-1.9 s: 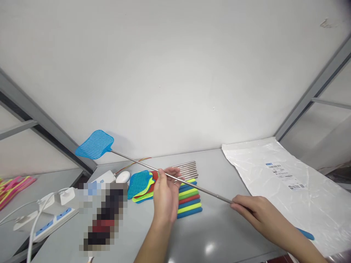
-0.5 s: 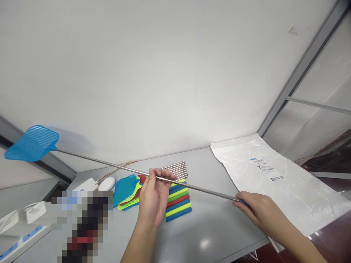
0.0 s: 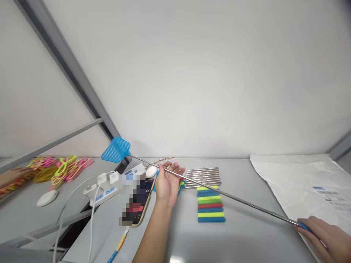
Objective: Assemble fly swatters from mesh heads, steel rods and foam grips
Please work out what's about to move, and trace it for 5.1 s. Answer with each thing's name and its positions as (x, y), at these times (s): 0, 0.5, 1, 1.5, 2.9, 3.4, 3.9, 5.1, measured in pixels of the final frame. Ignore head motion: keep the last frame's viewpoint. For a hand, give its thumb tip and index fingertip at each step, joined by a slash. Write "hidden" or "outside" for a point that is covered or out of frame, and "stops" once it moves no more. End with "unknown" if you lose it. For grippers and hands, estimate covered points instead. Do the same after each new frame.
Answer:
blue telescopic fly swatter: (211, 189) (211, 190) (211, 194) (215, 193) (248, 190) (246, 188) (242, 195) (242, 195)
left hand: (161, 164)/(170, 164) (182, 171)/(192, 175) (172, 170)/(181, 175) (170, 173)/(175, 168) (208, 189)/(212, 187) (188, 199)/(189, 198) (171, 188)/(170, 179) (165, 180)/(167, 174)

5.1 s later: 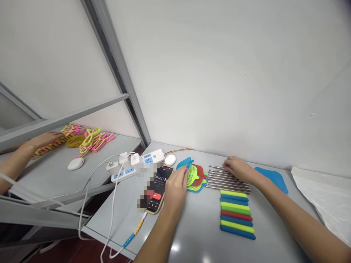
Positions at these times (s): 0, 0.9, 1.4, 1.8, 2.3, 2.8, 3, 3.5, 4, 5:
blue mesh swatter head: (184, 165) (191, 245) (203, 225) (189, 217) stops
steel telescopic rod: (224, 168) (246, 229) (248, 231) (269, 236) (329, 251) outside outside (297, 242) outside (220, 234)
blue foam grip: (237, 232) (237, 232) (236, 221) (251, 241) (252, 262) outside outside outside outside (198, 259)
left hand: (188, 173)/(191, 167) (203, 214)/(199, 218) (213, 218)/(216, 217) (254, 235)/(261, 230) outside outside outside outside outside (187, 219)/(211, 232)
right hand: (225, 166)/(226, 170) (248, 236)/(247, 232) (250, 236)/(248, 233) (266, 248)/(264, 252) (341, 228)/(324, 256) outside outside (280, 228)/(274, 251) (317, 234)/(297, 243) (242, 198)/(235, 220)

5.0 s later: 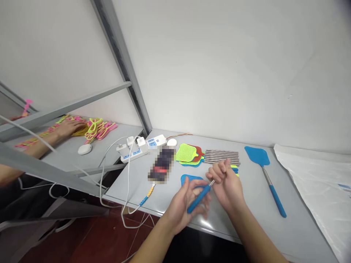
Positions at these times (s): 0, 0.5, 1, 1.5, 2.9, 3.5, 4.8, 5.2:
blue mesh swatter head: (190, 181) (190, 181) (190, 181) (189, 191) (264, 163) (270, 165) (216, 141) (213, 149)
steel telescopic rod: (214, 180) (213, 185) (188, 181) (169, 179) (248, 192) (257, 196) (235, 176) (233, 178)
blue foam grip: (199, 199) (198, 197) (191, 206) (170, 210) (231, 232) (234, 242) (239, 191) (245, 201)
left hand: (190, 177)/(207, 185) (179, 172)/(200, 181) (191, 188)/(201, 203) (172, 183)/(176, 189) (249, 192)/(257, 198) (256, 192)/(264, 210) (232, 169)/(240, 170) (227, 160)/(234, 161)
right hand: (230, 158)/(225, 173) (236, 162)/(225, 178) (204, 166)/(201, 183) (184, 195)/(188, 175) (285, 156)/(277, 155) (291, 157)/(280, 155) (239, 193)/(233, 191) (241, 196)/(234, 194)

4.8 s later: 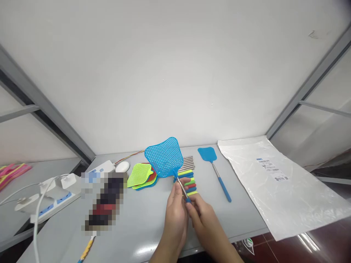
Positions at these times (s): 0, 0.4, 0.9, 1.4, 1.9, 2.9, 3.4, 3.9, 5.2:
blue mesh swatter head: (165, 156) (164, 164) (134, 156) (126, 165) (78, 174) outside outside outside (120, 188)
steel telescopic rod: (183, 188) (182, 191) (171, 188) (164, 193) (153, 196) (123, 205) (136, 188) (117, 186) (172, 199)
blue foam grip: (189, 202) (196, 210) (198, 209) hidden hidden (229, 207) (233, 197) (214, 193) (211, 203)
left hand: (177, 183)/(187, 180) (174, 174)/(183, 172) (146, 161)/(153, 163) (153, 178)/(162, 184) (112, 179)/(125, 180) (87, 199)/(103, 204) (140, 182)/(151, 184) (111, 179)/(124, 179) (158, 192)/(168, 183)
right hand: (188, 205)/(185, 204) (192, 206)/(188, 206) (198, 209)/(196, 215) (185, 201)/(181, 205) (196, 206)/(198, 210) (206, 210)/(209, 211) (209, 198)/(210, 197) (217, 195)/(221, 197) (211, 204)/(211, 207)

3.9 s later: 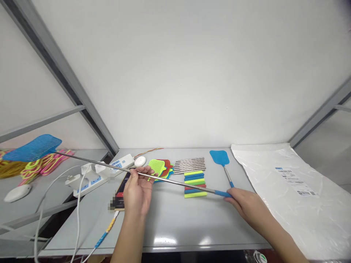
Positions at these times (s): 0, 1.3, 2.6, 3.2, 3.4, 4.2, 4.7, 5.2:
blue mesh swatter head: (35, 148) (141, 176) (224, 151) (220, 156) stops
steel telescopic rod: (140, 173) (186, 191) (237, 172) (230, 171) stops
blue foam grip: (225, 194) (221, 202) (246, 187) (235, 180) (234, 181) (237, 191) stops
lime green mesh swatter head: (156, 167) (156, 167) (156, 167) (156, 167) (156, 167) (152, 166) (146, 165) (159, 223)
left hand: (134, 168)/(143, 169) (172, 184)/(180, 178) (187, 178)/(182, 168) (175, 186)/(178, 182) (175, 185)/(178, 182) (163, 173)/(164, 166) (138, 171)/(137, 167) (167, 199)/(172, 201)
right hand: (228, 197)/(231, 200) (221, 205)/(221, 208) (245, 190)/(244, 194) (236, 181)/(238, 189) (234, 183)/(237, 189) (205, 191)/(208, 188) (190, 158)/(191, 161) (190, 159)/(191, 162)

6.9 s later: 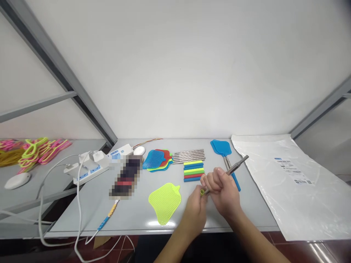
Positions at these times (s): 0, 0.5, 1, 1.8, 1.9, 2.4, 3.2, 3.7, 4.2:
steel telescopic rod: (228, 172) (218, 169) (222, 174) (214, 181) (214, 182) (221, 175) (215, 171) (215, 179) (181, 188)
lime green foam grip: (203, 192) (205, 193) (205, 192) (205, 193) (205, 193) (210, 193) (192, 195) (185, 201) (175, 200)
left hand: (206, 192)/(211, 193) (209, 193)/(212, 182) (210, 192)/(213, 183) (209, 191)/(214, 192) (209, 192)/(214, 195) (214, 194)/(220, 181) (168, 166)/(186, 172) (150, 166)/(174, 176) (178, 200)/(182, 206)
right hand: (217, 169)/(223, 188) (207, 168)/(213, 185) (209, 172)/(215, 189) (209, 178)/(203, 175) (211, 176)/(202, 182) (222, 164)/(219, 180) (220, 161)/(215, 176) (223, 167)/(214, 181) (182, 175)/(177, 187)

